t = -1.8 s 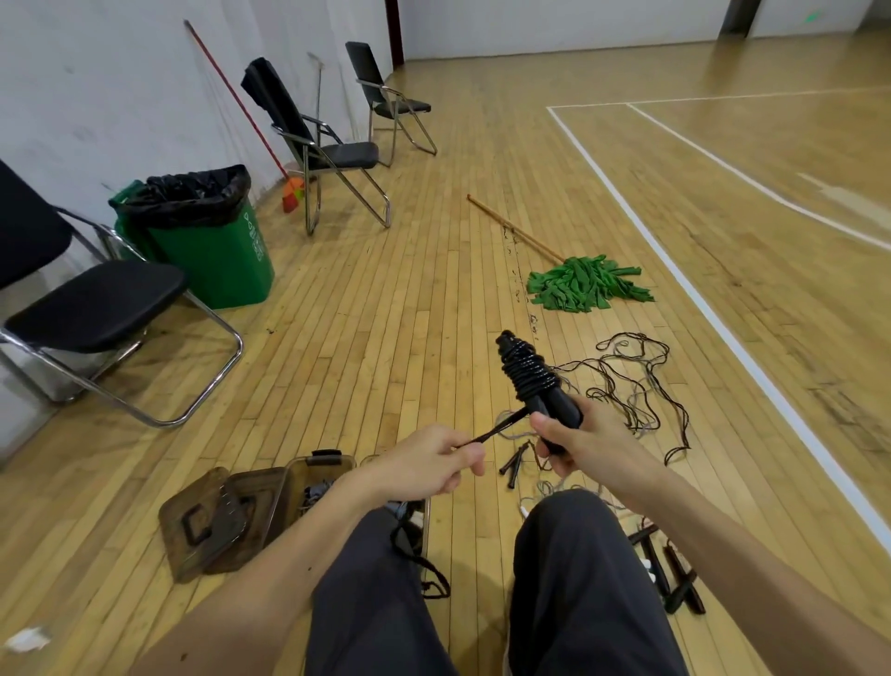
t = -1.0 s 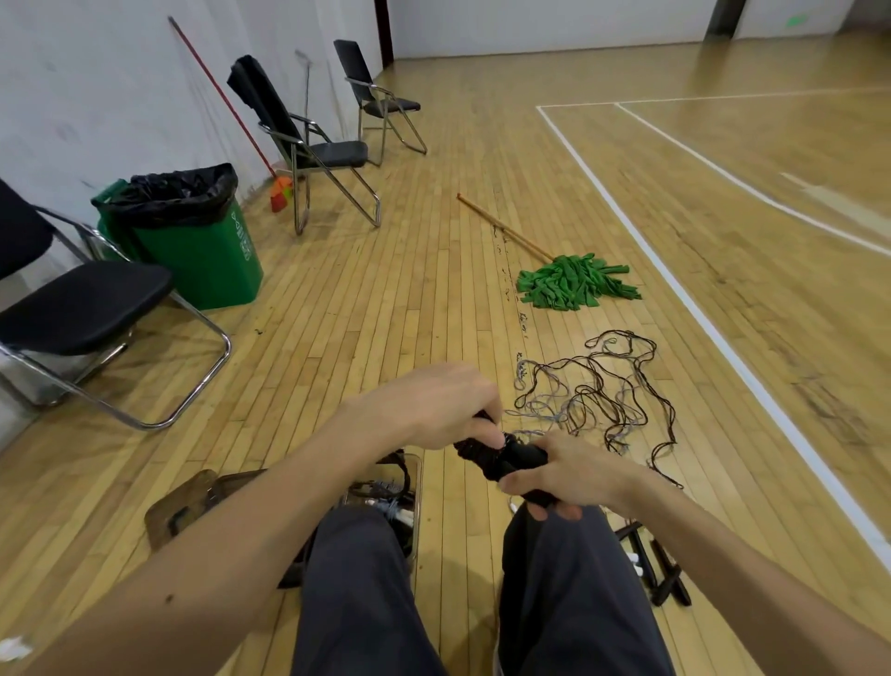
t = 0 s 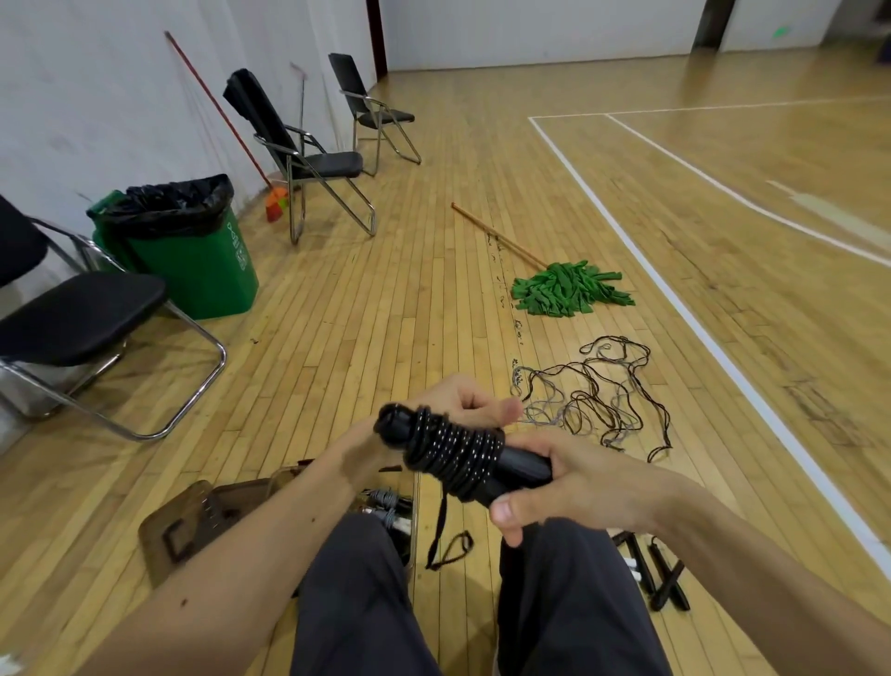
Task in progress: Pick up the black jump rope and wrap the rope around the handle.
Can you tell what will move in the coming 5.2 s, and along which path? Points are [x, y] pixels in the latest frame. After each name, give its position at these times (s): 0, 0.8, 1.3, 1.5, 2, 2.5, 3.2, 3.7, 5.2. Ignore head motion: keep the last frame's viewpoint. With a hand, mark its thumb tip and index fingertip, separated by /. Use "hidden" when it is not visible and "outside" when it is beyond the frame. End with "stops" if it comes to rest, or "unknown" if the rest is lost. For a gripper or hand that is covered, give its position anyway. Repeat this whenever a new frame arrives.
black jump rope: [466, 457] [498, 397] [526, 385] [531, 394] [499, 452] [481, 468] [534, 354] [547, 378] [475, 490]
left hand: [522, 416]/[491, 458] [491, 419]/[496, 464] [495, 444]/[486, 474] [497, 446]/[479, 465] [546, 439]/[520, 419] [536, 436]/[502, 429] [507, 371]/[496, 417] [504, 420]/[473, 444] [500, 445]/[494, 461]
right hand: [483, 515]/[489, 506] [501, 435]/[512, 445] [525, 419]/[539, 423] [530, 425]/[546, 434] [511, 485]/[515, 458] [488, 533]/[487, 491] [533, 366]/[522, 397] [533, 388]/[539, 406] [482, 500]/[495, 511]

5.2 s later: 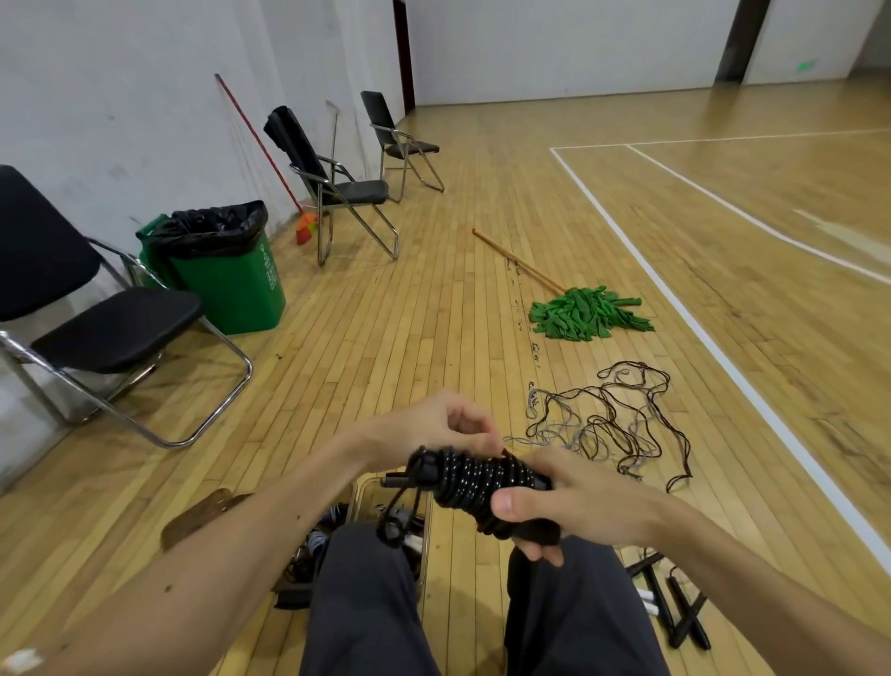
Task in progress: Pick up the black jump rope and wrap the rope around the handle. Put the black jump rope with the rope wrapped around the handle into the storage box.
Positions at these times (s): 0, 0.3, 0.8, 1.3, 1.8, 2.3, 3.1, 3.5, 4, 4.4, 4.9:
black jump rope: [480, 491] [517, 417] [509, 407] [486, 486] [475, 505] [443, 434] [383, 531] [388, 576] [394, 557] stops
left hand: [505, 450]/[500, 465] [496, 441]/[507, 450] [489, 463]/[477, 485] [489, 470]/[464, 467] [494, 457]/[463, 472] [432, 399]/[450, 428] [376, 499]/[378, 514] [383, 559]/[383, 574] [386, 523]/[380, 529] [501, 510]/[498, 519] [535, 543]/[524, 552]
right hand: [486, 497]/[499, 513] [520, 420]/[515, 450] [499, 398]/[512, 436] [470, 482]/[511, 519] [458, 501]/[492, 529] [437, 408]/[435, 468] [374, 491]/[384, 500] [395, 561]/[389, 549] [410, 530]/[400, 539] [521, 487]/[520, 493] [552, 576]/[567, 582]

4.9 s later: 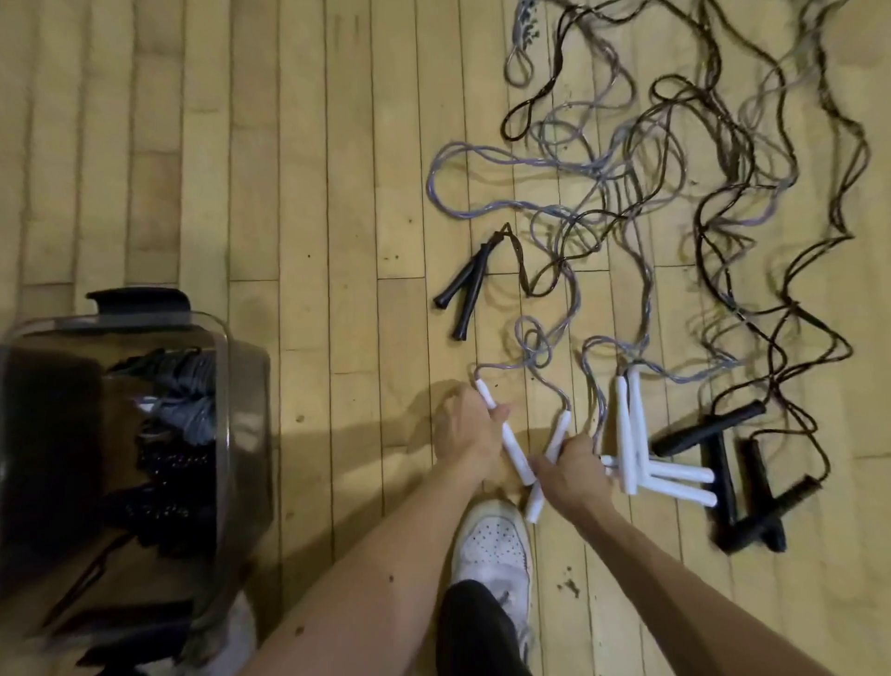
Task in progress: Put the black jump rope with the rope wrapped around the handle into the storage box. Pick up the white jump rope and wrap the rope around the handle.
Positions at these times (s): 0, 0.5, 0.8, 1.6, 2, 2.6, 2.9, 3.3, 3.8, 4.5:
white-handled jump rope with gray cord: [528, 449] [569, 446] hidden hidden hidden hidden hidden hidden hidden hidden
left hand: [508, 399]/[483, 408] [572, 413]/[588, 404] unknown
right hand: [536, 455]/[561, 457] [570, 399]/[552, 403] unknown

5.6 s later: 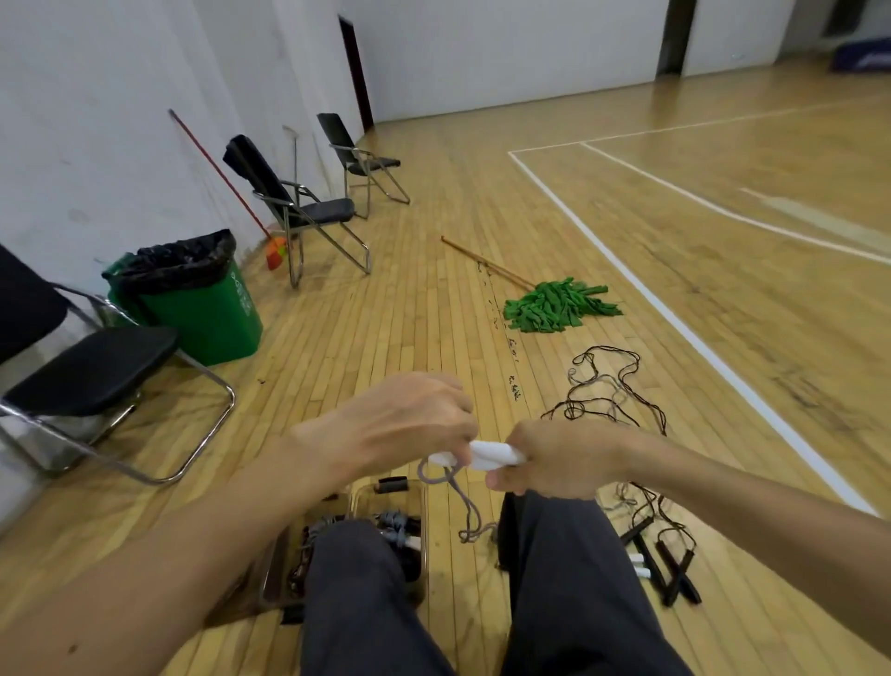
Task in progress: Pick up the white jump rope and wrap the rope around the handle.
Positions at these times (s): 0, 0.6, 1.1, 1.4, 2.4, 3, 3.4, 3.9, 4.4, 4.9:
white-handled jump rope with gray cord: [480, 456] [521, 446] [516, 397] [509, 374] [512, 398] [496, 436] [492, 433] [498, 368] [509, 343] [499, 354]
left hand: [477, 441]/[469, 441] [541, 431]/[532, 434] [541, 349]/[527, 378] [497, 357]/[507, 380] [502, 402]/[493, 410] [497, 395]/[499, 401] [508, 386]/[501, 405] [503, 374]/[486, 388] [507, 370]/[520, 386] [469, 302]/[493, 320]
right hand: [482, 476]/[525, 486] [510, 471]/[581, 463] [511, 406]/[552, 444] [511, 367]/[540, 417] [501, 385]/[536, 437] [483, 418]/[538, 467] [483, 414]/[539, 457] [497, 405]/[522, 403] [500, 367]/[519, 382] [490, 392]/[514, 392]

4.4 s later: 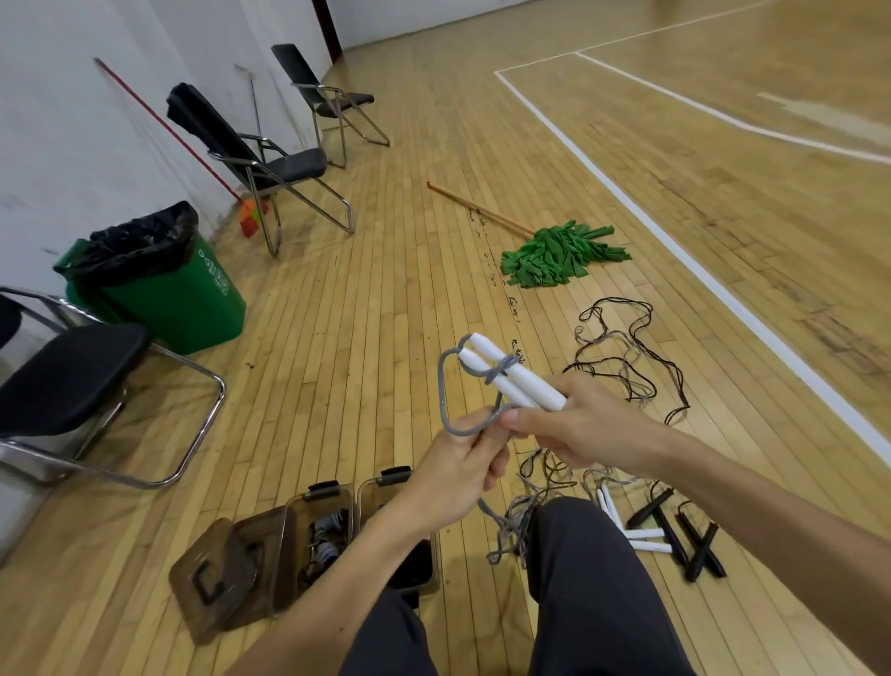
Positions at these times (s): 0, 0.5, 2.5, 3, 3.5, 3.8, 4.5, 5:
white-handled jump rope with gray cord: [511, 378] [498, 407] [535, 381] [546, 334] [515, 418] [487, 479] [434, 547] [510, 363]
left hand: [511, 416]/[529, 433] [448, 356]/[487, 348] [558, 485]/[538, 505] [515, 439]/[513, 472] [474, 424]/[455, 453] [473, 422]/[479, 447] [471, 386]/[450, 421] [449, 407]/[454, 447]
right hand: [501, 416]/[528, 436] [490, 458]/[521, 452] [555, 476]/[572, 475] [549, 378]/[561, 372] [530, 448]/[540, 439] [517, 510]/[525, 495] [469, 601]/[493, 579] [513, 438]/[539, 426]

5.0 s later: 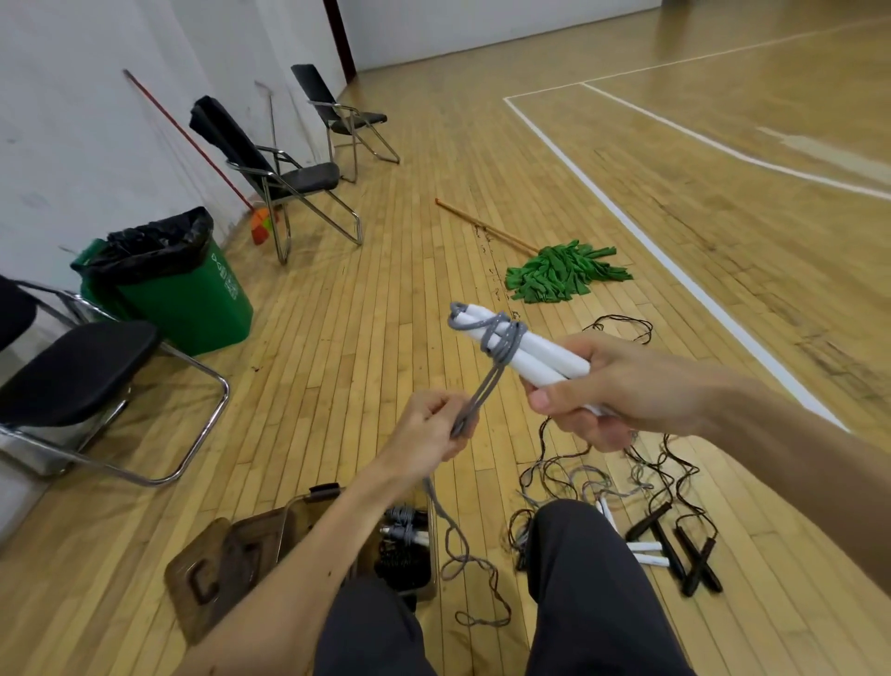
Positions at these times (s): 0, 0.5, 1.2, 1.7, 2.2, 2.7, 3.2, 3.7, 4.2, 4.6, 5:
white-handled jump rope with gray cord: [523, 351] [539, 329] [519, 404] [472, 473] [440, 508] [458, 394] [498, 366] [525, 360] [491, 405] [498, 459] [498, 480]
left hand: [463, 396]/[468, 432] [489, 422]/[500, 445] [493, 431]/[473, 438] [498, 389]/[435, 413] [499, 391]/[438, 421] [440, 396]/[455, 394] [451, 405]/[437, 441] [445, 420]/[430, 420] [463, 408]/[447, 400] [529, 390]/[501, 381] [531, 375]/[516, 394]
right hand: [528, 413]/[551, 404] [530, 367]/[536, 358] [524, 434]/[535, 426] [495, 505]/[512, 490] [436, 533]/[499, 532] [461, 451]/[484, 455] [477, 388]/[490, 401] [510, 384]/[516, 393] [486, 430]/[488, 434] [502, 492]/[521, 490] [514, 515]/[542, 514]

